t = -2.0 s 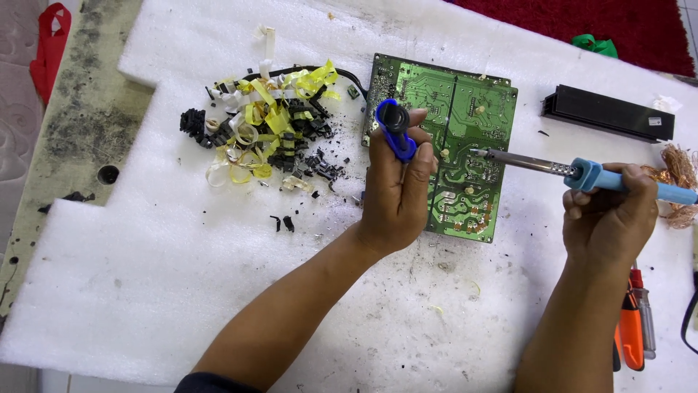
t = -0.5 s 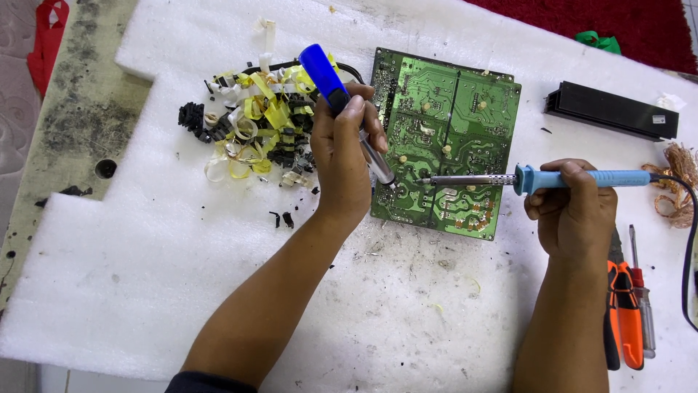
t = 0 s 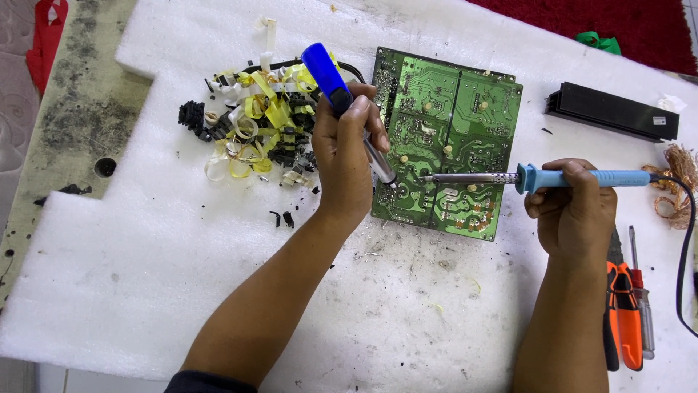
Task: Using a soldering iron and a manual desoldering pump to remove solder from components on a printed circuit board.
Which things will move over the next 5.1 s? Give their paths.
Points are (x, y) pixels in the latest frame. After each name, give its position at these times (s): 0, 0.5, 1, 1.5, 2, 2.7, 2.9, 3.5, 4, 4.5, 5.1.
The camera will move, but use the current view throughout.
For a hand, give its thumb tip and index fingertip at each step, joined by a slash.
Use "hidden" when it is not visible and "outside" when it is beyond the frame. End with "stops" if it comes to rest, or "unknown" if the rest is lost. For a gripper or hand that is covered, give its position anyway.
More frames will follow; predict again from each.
light blue soldering iron: (532, 178) (532, 178) (534, 180) (537, 175) (536, 175) (535, 174) (534, 173) (535, 173) (534, 171) (535, 144) (528, 123)
blue and silver desoldering pump: (349, 114) (350, 113) (352, 113) (357, 114) (365, 115) (365, 117) (365, 117) (370, 120) (369, 119) (355, 110) (356, 105)
left hand: (364, 103)/(372, 95) (365, 104)/(370, 94) (368, 105)/(373, 96) (380, 115)/(377, 96) (388, 116)/(382, 92) (386, 119)/(380, 89) (385, 120)/(381, 89) (390, 121)/(387, 90) (389, 122)/(386, 92) (376, 109)/(372, 81) (376, 105)/(373, 80)
right hand: (568, 165)/(547, 171) (564, 165)/(545, 172) (567, 166)/(549, 172) (564, 159)/(549, 167) (560, 161)/(549, 167) (558, 160)/(542, 166) (558, 158)/(543, 165) (557, 159)/(544, 165) (558, 155)/(544, 165) (554, 121)/(540, 134) (540, 98)/(527, 110)

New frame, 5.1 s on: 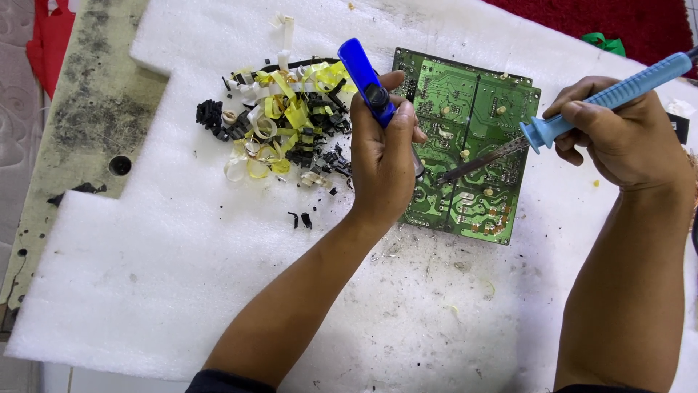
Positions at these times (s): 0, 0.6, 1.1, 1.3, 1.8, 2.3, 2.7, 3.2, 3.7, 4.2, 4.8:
light blue soldering iron: (549, 129) (564, 179) (534, 278) (530, 269) (514, 268) (509, 281) (502, 282) (501, 280) (490, 282) (495, 270) (520, 225)
right hand: (562, 105)/(547, 116) (591, 157)/(581, 166) (565, 290)/(563, 285) (553, 275)/(560, 288) (510, 285)/(526, 276) (518, 297)/(530, 286) (514, 295)/(524, 281) (510, 292)/(524, 278) (500, 289)/(509, 291) (509, 273)/(524, 282) (533, 213)/(547, 230)

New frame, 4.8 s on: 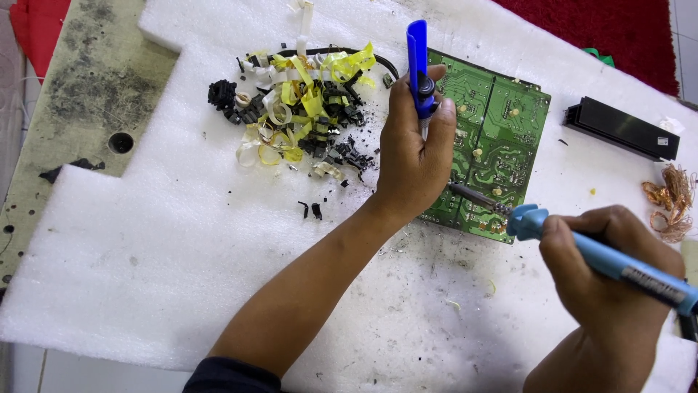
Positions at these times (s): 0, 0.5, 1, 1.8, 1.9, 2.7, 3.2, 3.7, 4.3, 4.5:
light blue soldering iron: (536, 225) (542, 137) (544, 107) (558, 124) stops
right hand: (549, 214)/(561, 231) (546, 102)/(557, 122) (551, 73)/(558, 99) (574, 91)/(562, 127) (573, 91)/(563, 124) (576, 92)/(562, 121) (575, 91)/(563, 120) stops

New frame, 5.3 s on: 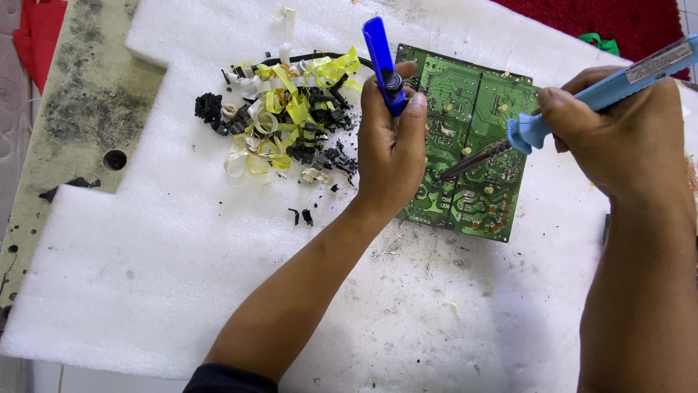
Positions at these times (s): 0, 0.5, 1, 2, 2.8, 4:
light blue soldering iron: (534, 128) (523, 126) (520, 128) (546, 143) (507, 236) (520, 261)
right hand: (544, 90)/(548, 121) (517, 95)/(531, 113) (510, 100)/(525, 117) (552, 112)/(556, 128) (495, 261)/(501, 237) (537, 268)/(533, 256)

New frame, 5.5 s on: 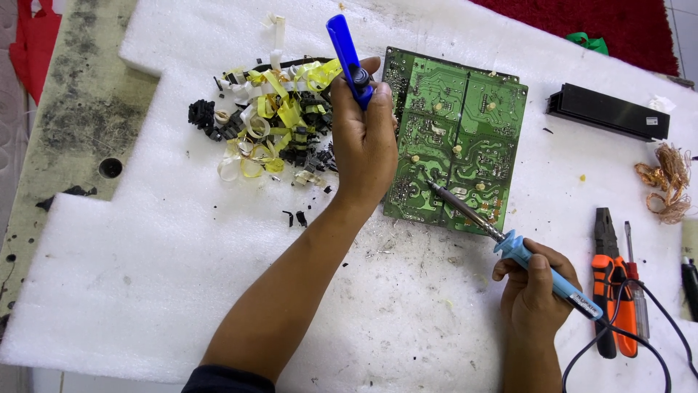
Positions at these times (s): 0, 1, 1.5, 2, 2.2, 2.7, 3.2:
blue and silver desoldering pump: (364, 94) (363, 92) (355, 90) (379, 104) (381, 105) (388, 109) (389, 109)
left hand: (383, 90)/(381, 69) (380, 90)/(379, 72) (370, 82)/(370, 62) (399, 101)/(394, 77) (402, 101)/(397, 79) (411, 106)/(406, 83) (411, 107)/(405, 83)

